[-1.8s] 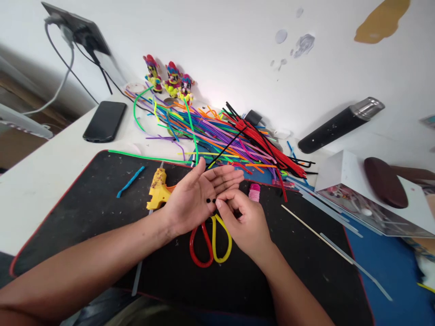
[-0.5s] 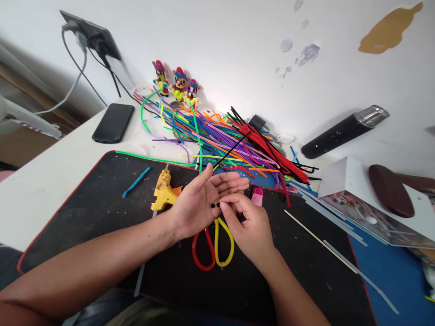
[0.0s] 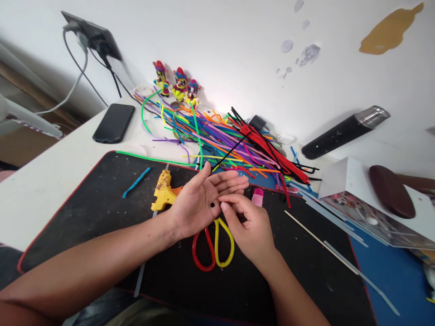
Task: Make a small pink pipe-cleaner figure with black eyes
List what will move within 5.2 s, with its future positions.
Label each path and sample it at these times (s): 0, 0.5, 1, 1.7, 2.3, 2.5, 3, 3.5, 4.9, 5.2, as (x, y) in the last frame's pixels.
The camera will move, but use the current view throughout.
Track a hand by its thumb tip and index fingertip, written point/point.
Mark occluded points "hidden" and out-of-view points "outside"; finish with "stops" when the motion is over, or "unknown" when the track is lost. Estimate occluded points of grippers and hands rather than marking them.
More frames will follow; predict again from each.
left hand: (211, 160)/(238, 175) (212, 162)/(239, 178) (219, 165)/(242, 181) (221, 167)/(244, 183) (220, 158)/(231, 167) (233, 170)/(236, 168) (273, 192)/(259, 192) (282, 192)/(257, 194) (252, 214)/(244, 216) (249, 214)/(241, 216)
right hand: (225, 204)/(218, 202) (221, 206)/(217, 207) (217, 212)/(213, 212) (213, 216)/(210, 216) (235, 201)/(236, 203) (256, 186)/(257, 190) (266, 187)/(262, 189) (272, 187)/(264, 186) (288, 180)/(277, 183) (285, 181)/(274, 186)

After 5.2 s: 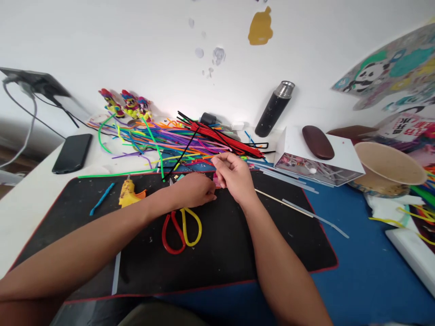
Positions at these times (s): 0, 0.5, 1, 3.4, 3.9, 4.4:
left hand: (213, 196)/(207, 200) (211, 193)/(208, 195) (212, 168)/(205, 177) (210, 187)/(213, 187) (199, 180)/(202, 182) (162, 166)/(166, 168)

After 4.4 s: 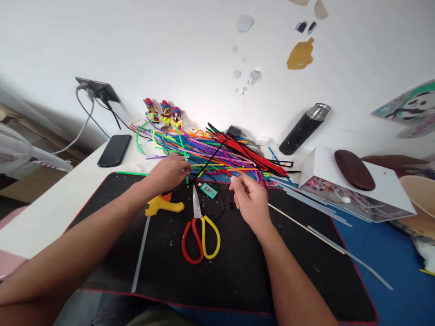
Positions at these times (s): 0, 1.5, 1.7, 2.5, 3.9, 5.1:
scissors with red and yellow handles: (198, 220) (198, 220) (198, 220) (198, 220) (198, 221) (221, 175)
left hand: (188, 172)/(190, 174) (218, 178)/(217, 180) (220, 180)/(218, 182) (217, 184)/(218, 185) (198, 165)/(201, 169) (205, 175)/(201, 180)
right hand: (231, 177)/(232, 192) (225, 180)/(224, 181) (226, 180)/(224, 185) (223, 186)/(220, 187) (202, 242)/(198, 234) (218, 175)/(216, 175)

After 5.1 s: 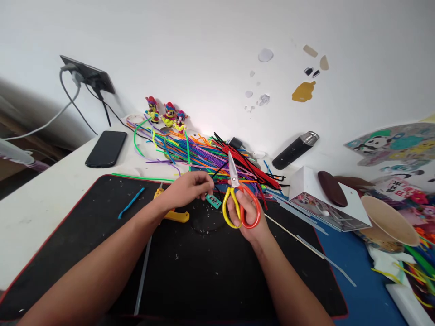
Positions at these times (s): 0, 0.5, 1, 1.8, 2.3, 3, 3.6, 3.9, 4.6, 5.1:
scissors with red and yellow handles: (236, 188) (241, 194) (234, 200) (224, 208) (222, 211) stops
left hand: (219, 188)/(213, 191) (222, 200)/(217, 205) (212, 173)/(208, 179) (212, 179)/(211, 182) (213, 182)/(211, 185) stops
right hand: (237, 189)/(229, 188) (253, 192)/(230, 191) (249, 202)/(223, 194) (218, 215)/(211, 203) (210, 217)/(210, 205) (208, 217)/(210, 205) (208, 215)/(210, 206) (208, 215)/(210, 208) (207, 216)/(209, 208) (205, 220)/(209, 207)

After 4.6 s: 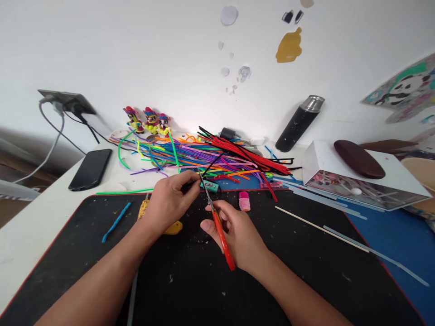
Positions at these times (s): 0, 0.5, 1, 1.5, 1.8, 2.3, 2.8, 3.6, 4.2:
left hand: (199, 182)/(200, 186) (198, 183)/(199, 187) (197, 183)/(198, 187) (197, 184)/(197, 188) (196, 184)/(198, 188) (197, 186)/(199, 190) (197, 186)/(198, 191) (199, 190)/(200, 195) (199, 192)/(198, 199)
right hand: (198, 223)/(203, 212) (194, 229)/(202, 211) (193, 231)/(202, 212) (189, 245)/(200, 215) (188, 253)/(199, 215) (192, 234)/(200, 219) (195, 227)/(203, 221) (200, 222)/(209, 227) (204, 227)/(204, 226)

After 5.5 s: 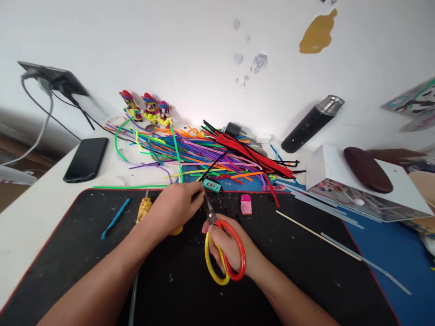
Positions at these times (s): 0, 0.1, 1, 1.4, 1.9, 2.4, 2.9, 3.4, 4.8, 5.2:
scissors with red and yellow handles: (214, 224) (215, 220) (217, 222) (213, 224) (210, 228) (216, 224) (227, 216) (231, 214) (229, 215) (226, 218)
short black pipe cleaner: hidden hidden (166, 143) (170, 145) (172, 143) (150, 152) (185, 206) (198, 213) hidden hidden
left hand: (202, 194)/(201, 199) (202, 190)/(203, 195) (172, 148)/(170, 148) (174, 149)/(174, 149) (178, 148)/(175, 151) (173, 159)/(162, 167) (208, 210)/(199, 213) (220, 217)/(212, 219) (223, 228)/(215, 228) (219, 230)/(213, 238)
right hand: (203, 226)/(201, 227) (203, 222)/(201, 225) (203, 226)/(204, 226) (202, 229)/(202, 234) (200, 234)/(201, 236) (204, 226)/(204, 231) (212, 219)/(213, 217) (215, 222)/(218, 214) (213, 223)/(215, 215) (210, 227)/(213, 220)

